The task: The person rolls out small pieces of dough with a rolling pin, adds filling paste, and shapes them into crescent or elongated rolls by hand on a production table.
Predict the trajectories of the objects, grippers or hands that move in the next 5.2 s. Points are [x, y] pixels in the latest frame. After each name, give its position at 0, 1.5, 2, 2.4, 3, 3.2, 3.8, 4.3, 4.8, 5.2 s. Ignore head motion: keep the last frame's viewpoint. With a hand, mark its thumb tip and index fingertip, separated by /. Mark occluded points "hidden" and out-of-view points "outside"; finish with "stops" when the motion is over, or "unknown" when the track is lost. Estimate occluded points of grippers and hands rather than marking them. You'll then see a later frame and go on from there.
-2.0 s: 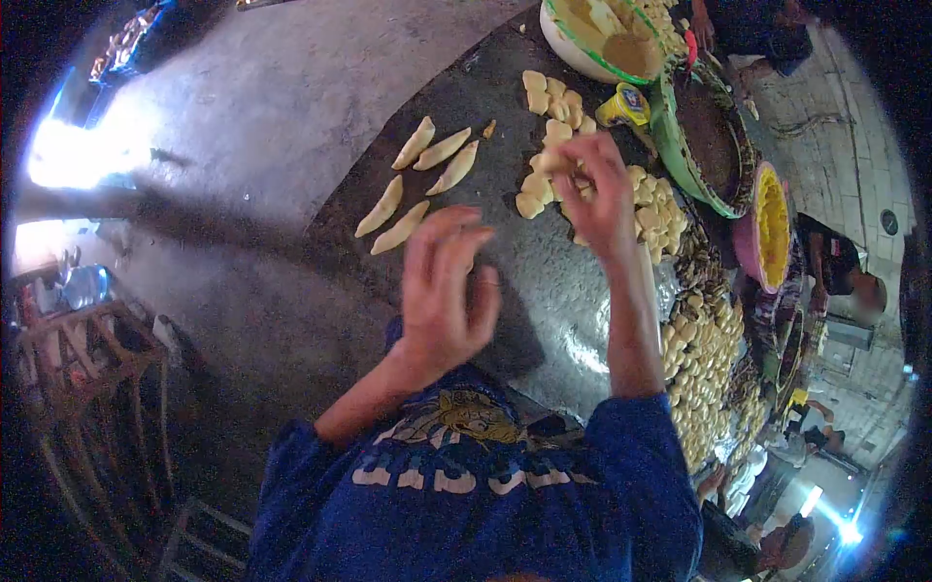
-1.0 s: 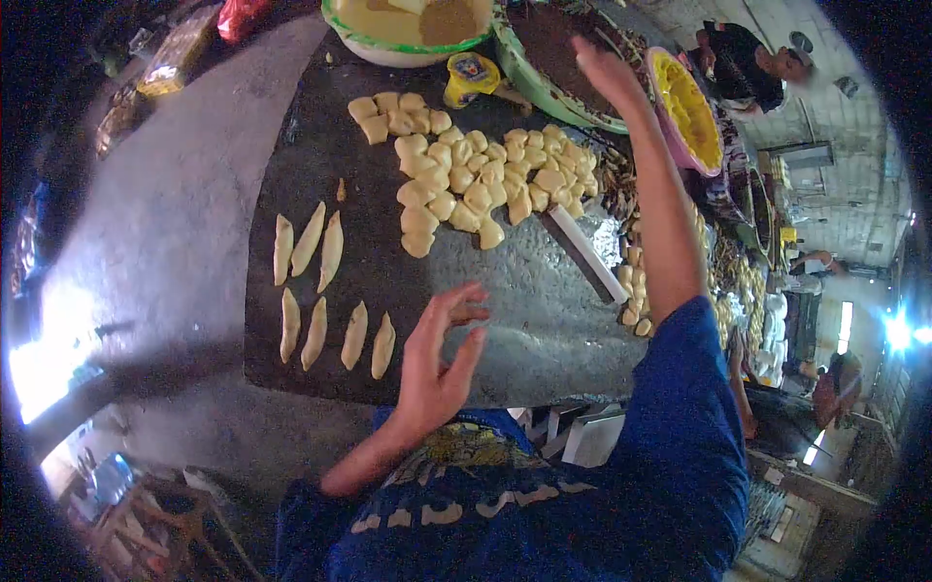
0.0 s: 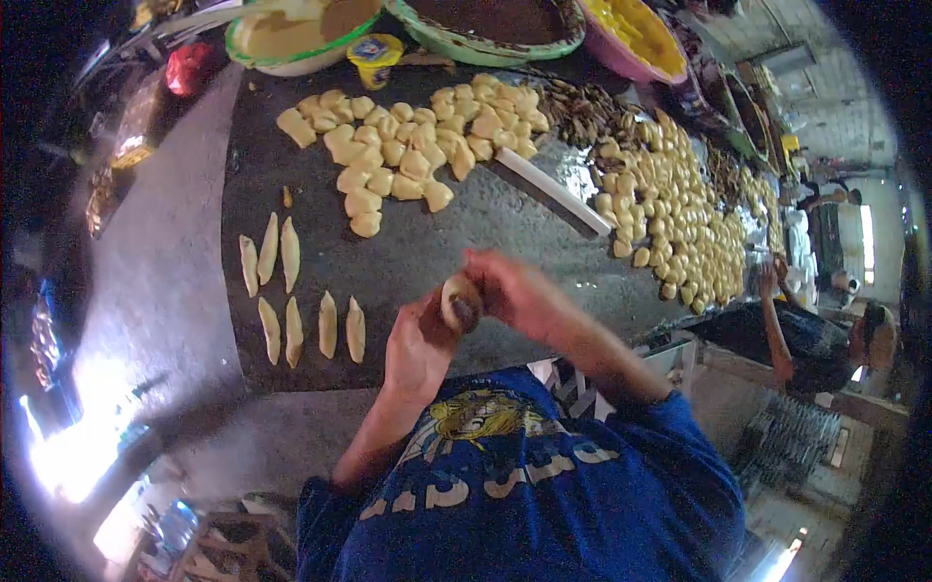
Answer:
pale dough piece: [460, 303] [460, 326] [466, 336] [452, 336] [482, 326] [501, 329] [515, 348] [532, 351] [560, 363] [572, 371]
brown filling strip: hidden hidden hidden hidden [587, 176] [577, 196] [573, 188] [546, 358] [566, 362] [580, 368]
left hand: [433, 301]/[454, 282] [433, 322]/[446, 306] [439, 334]/[450, 316] [427, 335]/[436, 314] [463, 328]/[467, 305] [484, 334]/[486, 310] [499, 354]/[502, 328] [504, 351]/[518, 331] [539, 364]/[550, 342] [565, 368]/[570, 346]
right hand: [467, 258]/[450, 278] [598, 130]/[593, 125] [572, 130]/[568, 132] [604, 149]/[606, 148] [615, 167]/[608, 163] [632, 183]/[621, 178] [578, 187]/[576, 179] [561, 362]/[553, 360] [579, 386]/[575, 392] [586, 403]/[587, 408]

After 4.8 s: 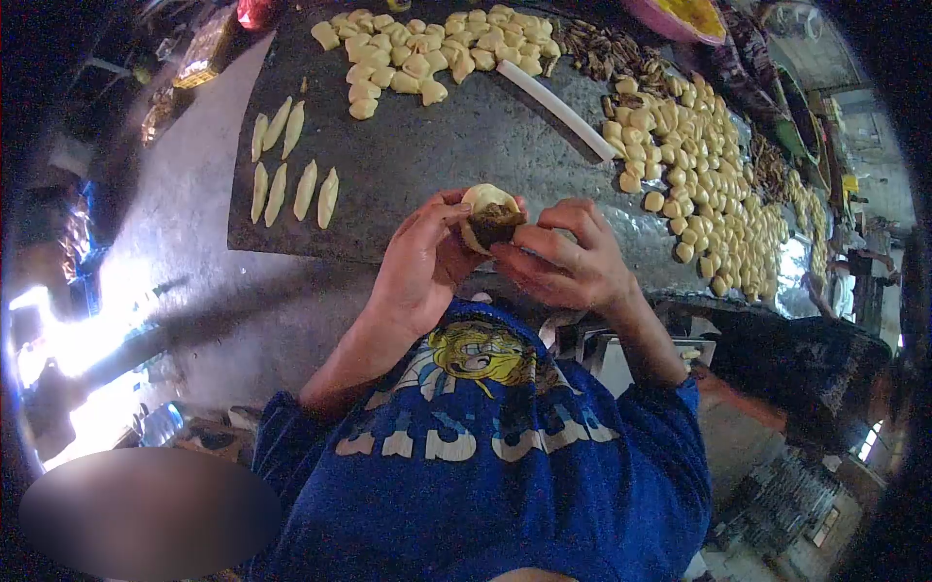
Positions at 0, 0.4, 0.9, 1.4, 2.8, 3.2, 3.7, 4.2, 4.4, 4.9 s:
pale dough piece: [491, 218] [501, 229] [508, 233] [502, 234] [498, 241] [498, 244] [507, 242] [507, 248] [503, 251] [498, 243]
brown filling strip: [498, 220] [514, 229] [541, 231] hidden hidden hidden hidden hidden hidden hidden
left hand: [460, 207]/[483, 193] [490, 218]/[509, 206] [505, 230]/[509, 221] [513, 244]/[506, 223] [463, 228]/[480, 212] [487, 250]/[490, 234] [487, 249]/[494, 228] [488, 255]/[493, 231] [483, 257]/[488, 233] [467, 247]/[472, 230]
right hand: [521, 269]/[502, 255] [524, 288]/[514, 280] [527, 244]/[535, 217] [533, 235]/[531, 230] [529, 240]/[524, 226] [516, 247]/[518, 237] [521, 243]/[526, 227] [522, 250]/[524, 231] [518, 253]/[520, 234] [522, 244]/[518, 237]

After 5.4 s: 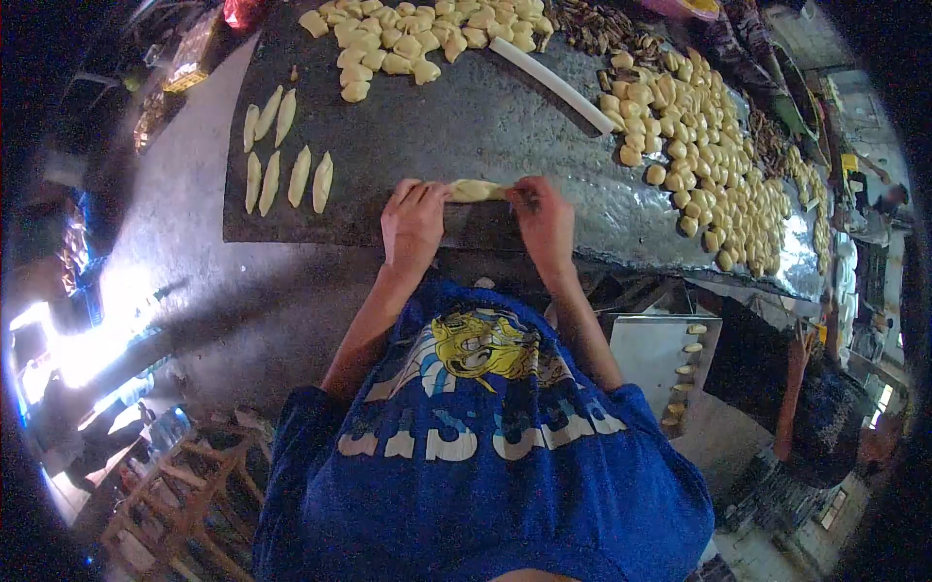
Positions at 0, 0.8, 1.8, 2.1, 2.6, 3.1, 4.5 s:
white rolling pin: [552, 83] [551, 80] [462, 165] [458, 146] [464, 150] [462, 199] [461, 167]
left hand: [448, 196]/[441, 184] [451, 224]/[435, 188] [438, 162]/[419, 122] [441, 117]/[418, 77] [434, 122]/[409, 82] [431, 211]/[418, 179] [425, 139]/[402, 98]
right hand: [516, 196]/[518, 189] [560, 101]/[567, 79] [479, 160]/[488, 122] [477, 119]/[491, 79] [515, 159]/[504, 134] [518, 224]/[508, 178] [517, 183]/[506, 157]

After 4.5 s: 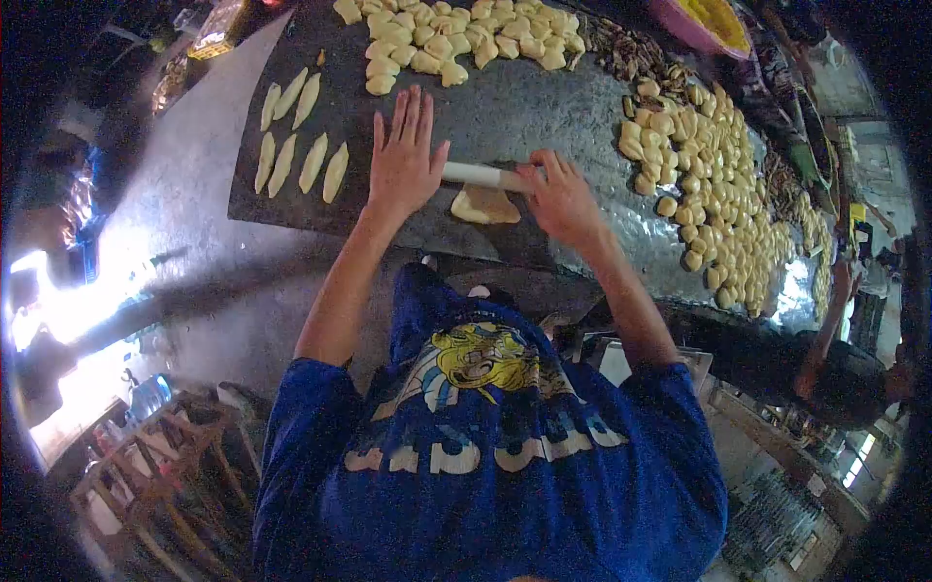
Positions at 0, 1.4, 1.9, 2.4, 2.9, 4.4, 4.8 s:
white rolling pin: [478, 176] [469, 198] [467, 203] [486, 137] [480, 155] [555, 162] [555, 162]
left hand: [445, 143]/[427, 99] [434, 217]/[437, 182] [434, 220]/[434, 185] [462, 83]/[447, 42] [452, 114]/[432, 71] [455, 232]/[449, 216] [444, 183]/[425, 154]
right hand: [530, 198]/[523, 171] [535, 225]/[518, 194] [533, 228]/[520, 196] [522, 99]/[540, 74] [525, 181]/[517, 149] [510, 234]/[507, 218] [519, 190]/[524, 179]

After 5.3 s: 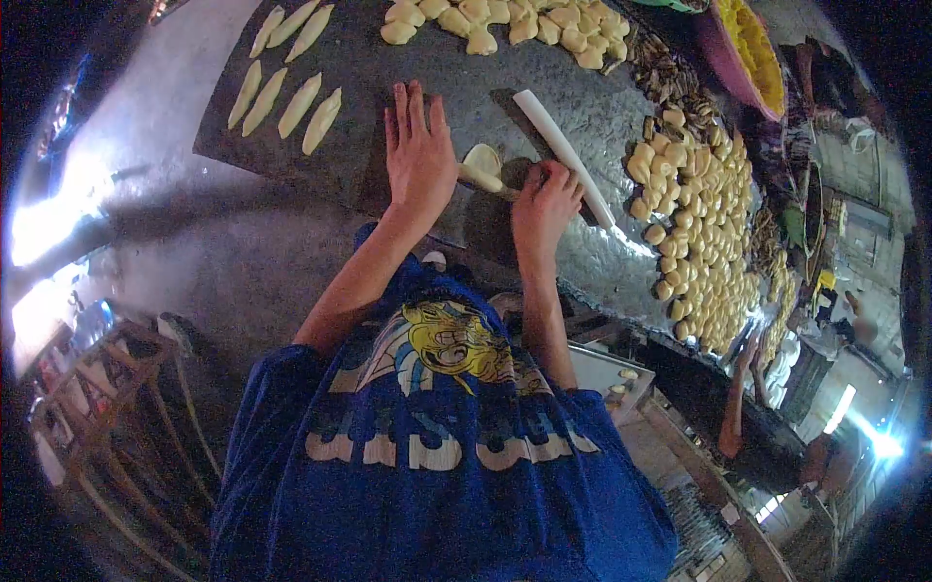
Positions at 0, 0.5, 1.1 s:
pale dough piece: [484, 172] [494, 147] [490, 121]
left hand: [442, 132]/[433, 97] [460, 69]/[450, 37] [388, 147]/[380, 116]
right hand: [536, 170]/[547, 165] [560, 123]/[587, 124] [502, 130]/[506, 110]

